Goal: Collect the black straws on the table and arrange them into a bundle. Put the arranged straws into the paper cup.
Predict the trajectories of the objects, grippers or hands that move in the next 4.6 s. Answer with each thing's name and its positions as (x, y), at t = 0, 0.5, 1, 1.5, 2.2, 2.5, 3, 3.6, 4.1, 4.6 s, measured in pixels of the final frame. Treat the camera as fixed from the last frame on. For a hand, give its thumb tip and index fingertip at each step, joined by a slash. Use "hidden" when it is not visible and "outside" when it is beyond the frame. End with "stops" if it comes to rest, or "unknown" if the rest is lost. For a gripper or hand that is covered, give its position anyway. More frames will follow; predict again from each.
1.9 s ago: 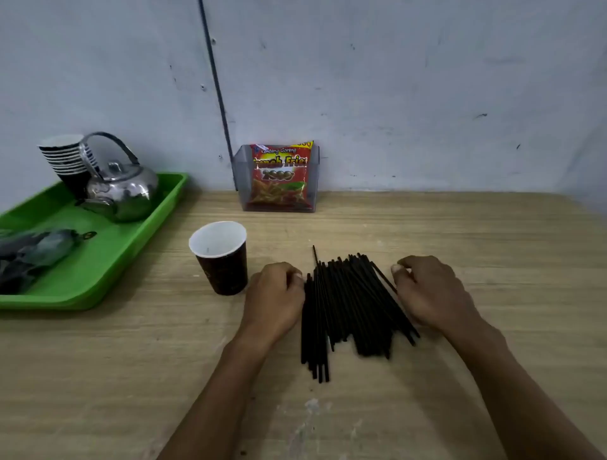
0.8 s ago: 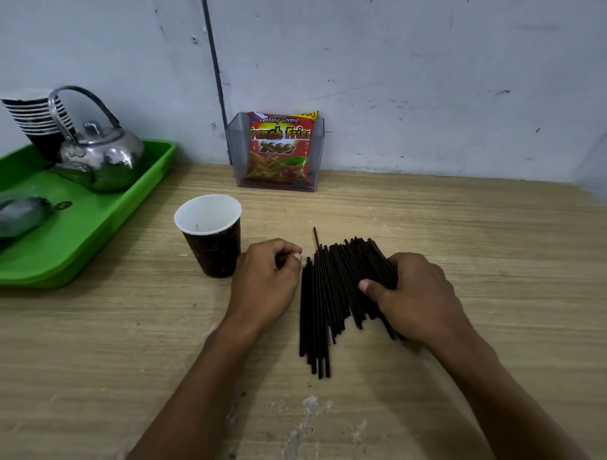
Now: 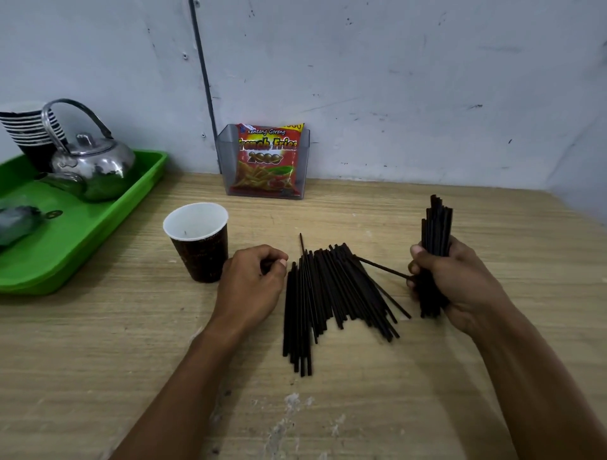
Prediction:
bundle of black straws: (434, 256) (430, 266) (450, 227) (434, 236) (437, 236) (430, 231) (435, 238) (316, 176) (229, 174) (228, 204)
left hand: (280, 256)/(289, 252) (281, 257)/(288, 251) (281, 257)/(290, 253) (303, 229)/(318, 222) (490, 227)/(466, 188) (467, 233)/(445, 197) (460, 209)/(444, 166) (102, 222)/(87, 179) (234, 260)/(213, 227) (230, 262)/(212, 232)
right hand: (411, 248)/(414, 249) (408, 265)/(404, 269) (425, 204)/(423, 250) (407, 228)/(407, 251) (406, 235)/(396, 240) (404, 241)/(395, 246) (412, 233)/(406, 254) (279, 145)/(279, 197) (195, 153)/(194, 174) (187, 199)/(198, 202)

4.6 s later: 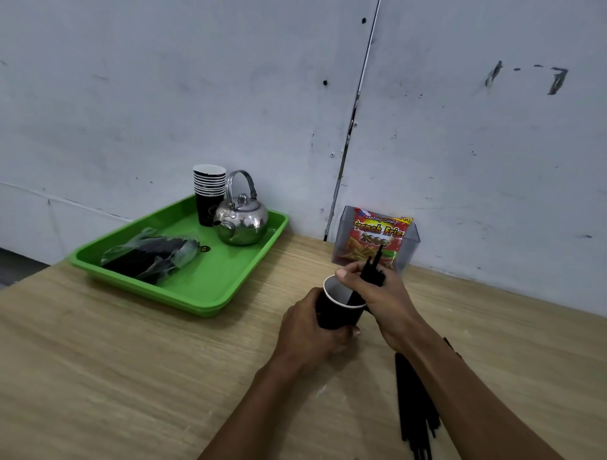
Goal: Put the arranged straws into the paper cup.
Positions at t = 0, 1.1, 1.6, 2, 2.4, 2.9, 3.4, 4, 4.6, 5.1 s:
bundle of black straws: hidden (473, 397) (473, 397) (461, 374) (451, 366) (469, 382) (549, 373) (576, 378) (555, 381) (578, 388)
left hand: (359, 332)/(339, 300) (352, 336)/(323, 272) (403, 355)/(403, 355) (406, 342)/(418, 351) (387, 345)/(401, 350) (387, 348)/(401, 353) (389, 349)/(403, 355) (391, 355)/(406, 366) (567, 340)/(559, 308) outside/(600, 345)
right hand: (337, 271)/(342, 275) (429, 285)/(426, 269) (481, 373)/(486, 384) (433, 367)/(454, 378) (439, 367)/(455, 367) (454, 368)/(460, 365) (520, 345)/(519, 354) (531, 345)/(535, 359) (500, 360)/(516, 387) (539, 357)/(518, 356)

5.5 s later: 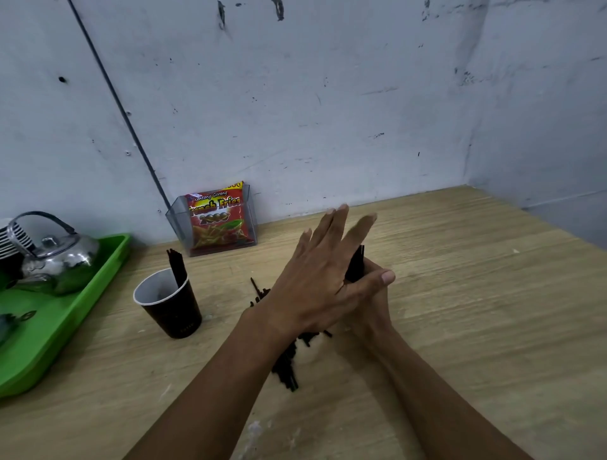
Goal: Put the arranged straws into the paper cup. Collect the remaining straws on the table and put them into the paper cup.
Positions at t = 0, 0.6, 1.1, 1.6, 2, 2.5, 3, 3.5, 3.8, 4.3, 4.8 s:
bundle of black straws: (356, 268) (351, 267) (255, 240) (138, 233) (152, 248) (150, 284) (150, 284) hidden hidden hidden hidden
bundle of black straws: (285, 359) (285, 359) (285, 359) (285, 359) (285, 359) (285, 359) (285, 359) (285, 359) (285, 359) (287, 333) (267, 342)
left hand: (390, 274)/(374, 215) (247, 248)/(243, 219) (108, 331)/(89, 292) (183, 315)/(167, 288) (171, 318)/(167, 297) (169, 320)/(164, 297) (173, 319)/(162, 296) (159, 350)/(148, 364) (230, 326)/(231, 339) (293, 296)/(270, 289) (280, 313)/(264, 295)
right hand: (339, 248)/(327, 259) (324, 255)/(329, 277) (216, 226)/(235, 258) (95, 213)/(102, 252) (103, 241)/(127, 258) (77, 208)/(108, 239) (98, 266)/(125, 252) (304, 280)/(298, 272) (318, 308)/(308, 301) (329, 297)/(314, 288) (332, 290)/(326, 283)

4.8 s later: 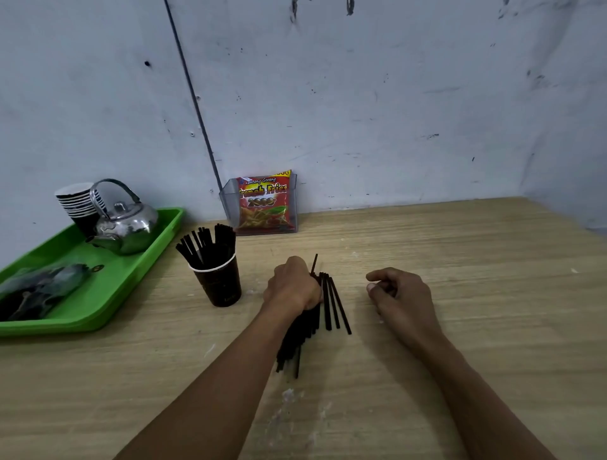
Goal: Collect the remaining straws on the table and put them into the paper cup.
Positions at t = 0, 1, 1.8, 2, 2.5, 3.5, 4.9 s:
bundle of black straws: (302, 322) (325, 319) (332, 325) (313, 306) (277, 287) (265, 236) (277, 249)
left hand: (317, 298)/(304, 278) (341, 280)/(331, 280) (340, 297)/(334, 286) (340, 292)/(329, 278) (291, 246)/(293, 246) (292, 212)/(273, 208) (300, 240)/(298, 259)
right hand: (370, 283)/(365, 275) (367, 301)/(346, 288) (386, 288)/(376, 278) (386, 288)/(376, 278) (384, 288)/(374, 279) (370, 289)/(360, 279) (259, 228)/(263, 203)

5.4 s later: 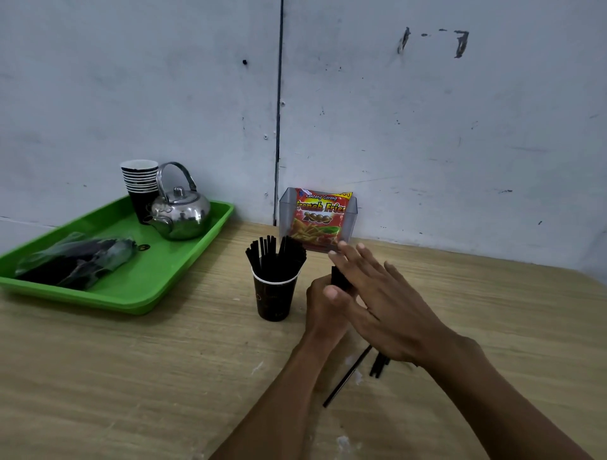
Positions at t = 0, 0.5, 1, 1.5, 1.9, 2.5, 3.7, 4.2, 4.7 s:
bundle of black straws: (340, 279) (347, 259) (233, 207) (251, 241) (265, 246) (273, 245) hidden hidden hidden
small bunch of black straws: (381, 362) (381, 362) (381, 362) (381, 362) (381, 362) (381, 362) (381, 362) (390, 344) (391, 347)
left hand: (357, 279)/(353, 293) (369, 255)/(364, 286) (256, 168)/(279, 209) (275, 221)/(276, 229) (304, 245)/(294, 241) (299, 222)/(264, 197) (370, 356)/(356, 346) (365, 338)/(359, 336) (403, 308)/(386, 307)
right hand: (330, 288)/(329, 244) (359, 259)/(359, 211) (294, 304)/(326, 255) (261, 298)/(283, 260) (261, 296)/(283, 261) (259, 297)/(282, 258) (406, 346)/(409, 348) (408, 344)/(408, 353) (424, 345)/(419, 353)

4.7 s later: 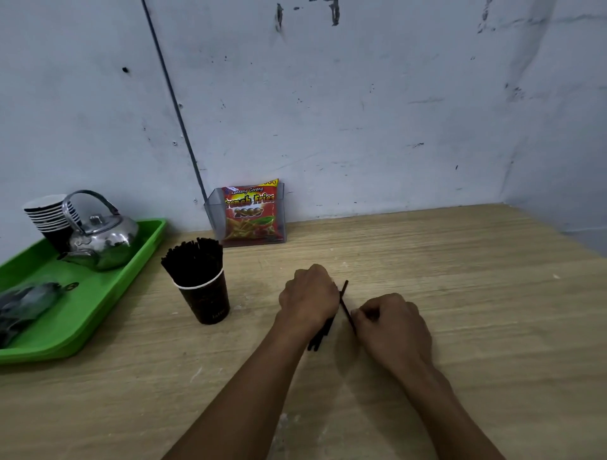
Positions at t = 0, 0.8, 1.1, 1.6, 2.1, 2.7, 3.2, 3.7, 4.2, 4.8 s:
small bunch of black straws: (329, 318) (326, 311) (325, 308) (333, 297) (290, 268) (299, 277) (297, 279) (146, 240) (163, 244) (174, 250)
left hand: (332, 278)/(320, 281) (339, 304)/(342, 297) (334, 307)/(331, 292) (328, 305)/(337, 294) (299, 246)/(296, 248) (317, 264)/(317, 291) (318, 274)/(322, 292) (166, 204)/(188, 256) (181, 215)/(195, 245) (207, 243)/(189, 220)
right hand: (354, 307)/(353, 316) (385, 292)/(384, 295) (384, 294)/(384, 295) (382, 297)/(382, 296) (381, 297)/(380, 297) (337, 281)/(333, 261) (282, 287)/(280, 246) (273, 266)/(265, 265) (189, 317)/(228, 252) (197, 313)/(222, 241)

